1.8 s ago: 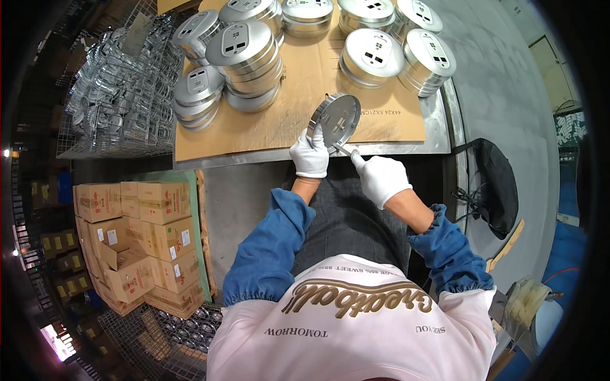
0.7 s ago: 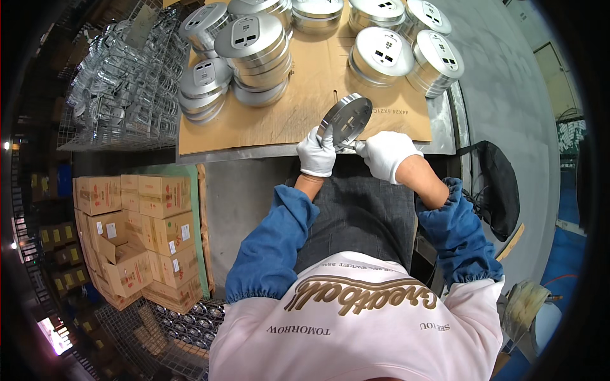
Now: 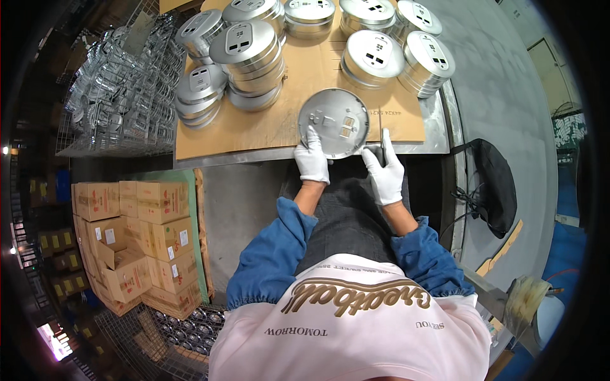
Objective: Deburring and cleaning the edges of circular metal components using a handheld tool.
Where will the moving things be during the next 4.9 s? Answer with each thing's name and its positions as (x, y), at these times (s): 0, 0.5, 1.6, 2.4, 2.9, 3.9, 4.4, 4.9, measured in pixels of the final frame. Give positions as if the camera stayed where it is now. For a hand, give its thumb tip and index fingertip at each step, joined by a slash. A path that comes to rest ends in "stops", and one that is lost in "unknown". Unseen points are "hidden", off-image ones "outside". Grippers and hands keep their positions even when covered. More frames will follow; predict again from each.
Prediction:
round silver metal cover: (334, 123) (353, 145) (352, 122) (344, 122) (352, 122) (353, 128) (334, 120) (337, 118)
slim metal deburring tool: (381, 130) (395, 108) (358, 149) (360, 149) (355, 148) (390, 125) (402, 108) (348, 144)
left hand: (309, 126)/(323, 134) (345, 128)/(338, 131) (344, 117)/(331, 127) (335, 113)/(323, 125) (344, 119)/(331, 128) (332, 120)/(333, 126) (327, 110)/(320, 111) (328, 115)/(317, 118)
right hand: (364, 154)/(383, 130) (381, 134)/(394, 105) (377, 164)/(376, 161) (377, 165)/(370, 153) (378, 156)/(374, 155) (372, 145)/(386, 127) (390, 128)/(401, 104) (366, 159)/(364, 149)

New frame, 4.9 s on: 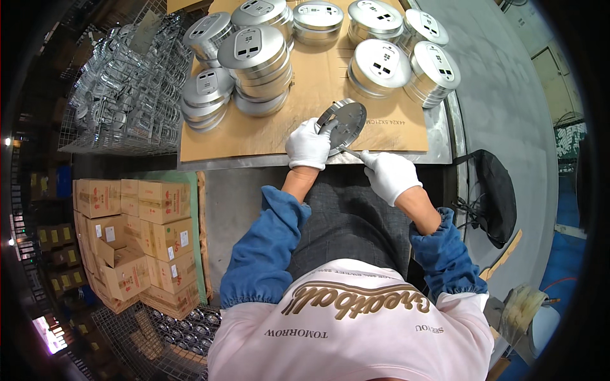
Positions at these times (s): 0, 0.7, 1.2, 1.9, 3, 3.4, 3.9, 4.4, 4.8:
round silver metal cover: (342, 126) (341, 125) (336, 125) (346, 127) (351, 131) (346, 133) (338, 129) (330, 132) (337, 123)
slim metal deburring tool: (353, 152) (349, 151) (353, 154) (348, 152) (392, 125) (401, 113) (369, 151) (364, 153) (377, 140)
left hand: (333, 123)/(322, 125) (332, 124)/(323, 126) (327, 121)/(317, 130) (337, 127)/(325, 131) (336, 127)/(336, 129) (336, 121)/(329, 129) (329, 122)/(321, 128) (333, 146)/(326, 141) (332, 139)/(328, 134)
right hand: (369, 168)/(367, 158) (367, 161)/(367, 159) (368, 167)/(365, 158) (372, 161)/(369, 160) (373, 145)/(384, 128) (387, 134)/(398, 112) (379, 171)/(378, 153) (375, 173)/(373, 159) (380, 164)/(385, 146)

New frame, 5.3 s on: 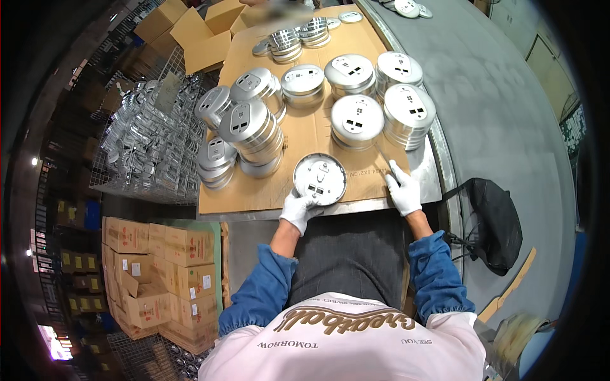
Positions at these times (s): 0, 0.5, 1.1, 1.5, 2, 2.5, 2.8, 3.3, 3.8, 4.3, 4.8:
round silver metal cover: (319, 180) (312, 173) (356, 114) stops
round silver metal cover: (243, 122) (243, 122) (243, 122) (243, 122) (247, 120) (250, 120) (273, 123) (325, 178) (331, 186) (337, 184) (344, 180)
slim metal deburring tool: (387, 161) (387, 160) (391, 161) (392, 162) (394, 164) (394, 166) (394, 166) (394, 162) (397, 173) (354, 208) (359, 202)
left hand: (315, 199)/(310, 181) (303, 179)/(302, 165) (361, 140)/(366, 109) (370, 141)/(370, 119) (265, 135)/(241, 123) (266, 139)/(247, 124) (295, 151)/(268, 134) (315, 194)/(310, 181) (317, 175)/(317, 182) (328, 178)/(320, 184) (338, 177)/(329, 183)
right hand: (387, 177)/(391, 161) (387, 179)/(391, 162) (388, 176)/(393, 162) (390, 173)/(394, 159) (392, 173)/(396, 158) (392, 173)/(398, 159) (392, 175)/(398, 161) (393, 170)/(399, 157) (392, 188)/(398, 176) (372, 224)/(369, 213) (375, 214)/(373, 207)

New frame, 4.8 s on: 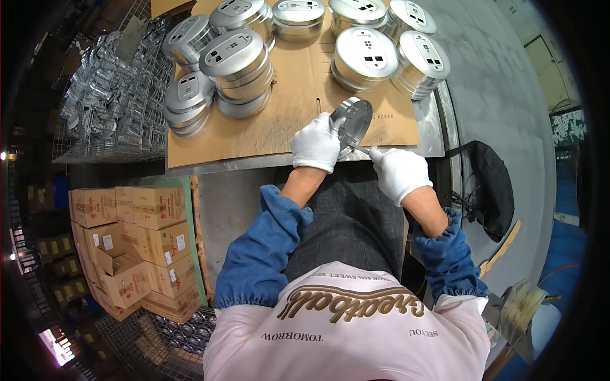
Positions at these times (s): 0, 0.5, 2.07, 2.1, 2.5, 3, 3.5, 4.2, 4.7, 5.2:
round silver metal cover: (350, 124) (358, 122) (361, 120) (362, 121) (351, 122) (351, 122) (357, 123) (331, 125) (329, 140) (326, 123)
slim metal deburring tool: (362, 150) (361, 147) (364, 149) (364, 148) (360, 152) (361, 150) (359, 148) (357, 150) (371, 149) (350, 154)
left hand: (340, 121)/(328, 126) (347, 120)/(335, 122) (345, 123)/(341, 122) (346, 124)/(342, 122) (338, 118)/(331, 118) (340, 112)/(329, 121) (341, 122)/(336, 119) (310, 111)/(304, 106) (317, 124)/(313, 135) (309, 114)/(302, 125)
right hand: (381, 165)/(378, 157) (386, 159)/(382, 156) (388, 160)/(382, 157) (388, 159)/(383, 157) (380, 175)/(376, 162) (388, 163)/(380, 156) (386, 157)/(383, 157) (379, 173)/(366, 151) (387, 177)/(382, 152) (372, 172)/(366, 159)

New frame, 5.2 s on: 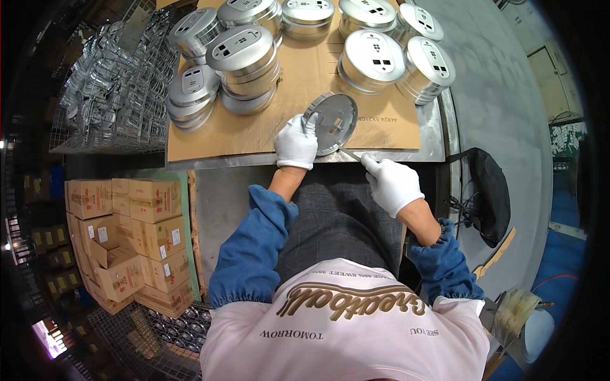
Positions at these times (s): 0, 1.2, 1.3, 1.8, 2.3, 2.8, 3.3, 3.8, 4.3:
round silver metal cover: (331, 124) (337, 124) (338, 124) (340, 126) (328, 127) (335, 126) (336, 127) (322, 128) (316, 132)
left hand: (314, 114)/(306, 124) (321, 123)/(312, 126) (322, 124)/(313, 127) (324, 129)/(318, 129) (309, 122)/(307, 131) (316, 127)/(309, 130) (320, 127)/(313, 131) (301, 120)/(296, 115) (301, 110)/(295, 116)
right hand: (374, 174)/(369, 161) (371, 168)/(365, 158) (368, 168)/(362, 156) (369, 166)/(370, 166) (369, 182)/(357, 160) (370, 169)/(364, 162) (368, 165)/(368, 163) (364, 176)/(357, 155) (371, 180)/(360, 161)

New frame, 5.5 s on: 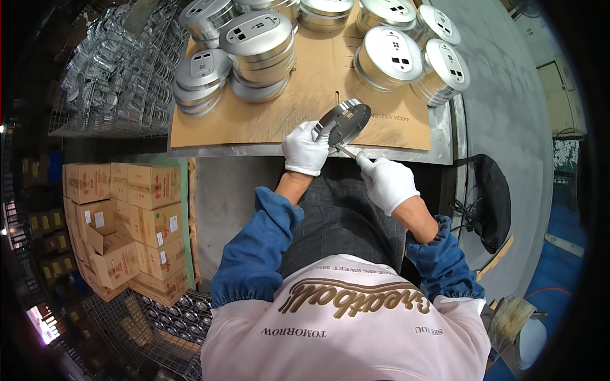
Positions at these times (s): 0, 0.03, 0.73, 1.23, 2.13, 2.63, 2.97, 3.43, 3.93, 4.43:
round silver metal cover: (343, 124) (343, 124) (330, 122) (336, 122) (343, 125) (325, 122) (319, 128) (323, 119) (332, 116) (338, 119)
slim metal deburring tool: (348, 152) (348, 153) (346, 153) (349, 153) (346, 152) (343, 152) (356, 150) (368, 139) (349, 149) (343, 148)
left hand: (332, 122)/(320, 130) (332, 122)/(320, 130) (317, 115)/(314, 133) (324, 120)/(317, 132) (330, 122)/(321, 130) (310, 117)/(306, 129) (302, 118)/(299, 115) (309, 108)/(308, 119) (321, 111)/(313, 118) (326, 123)/(317, 122)
right hand: (369, 175)/(365, 162) (369, 174)/(365, 162) (366, 187)/(357, 160) (374, 169)/(370, 163) (373, 169)/(367, 165) (366, 183)/(355, 160) (371, 178)/(365, 153) (377, 168)/(379, 141) (371, 170)/(363, 154) (364, 163)/(359, 154)

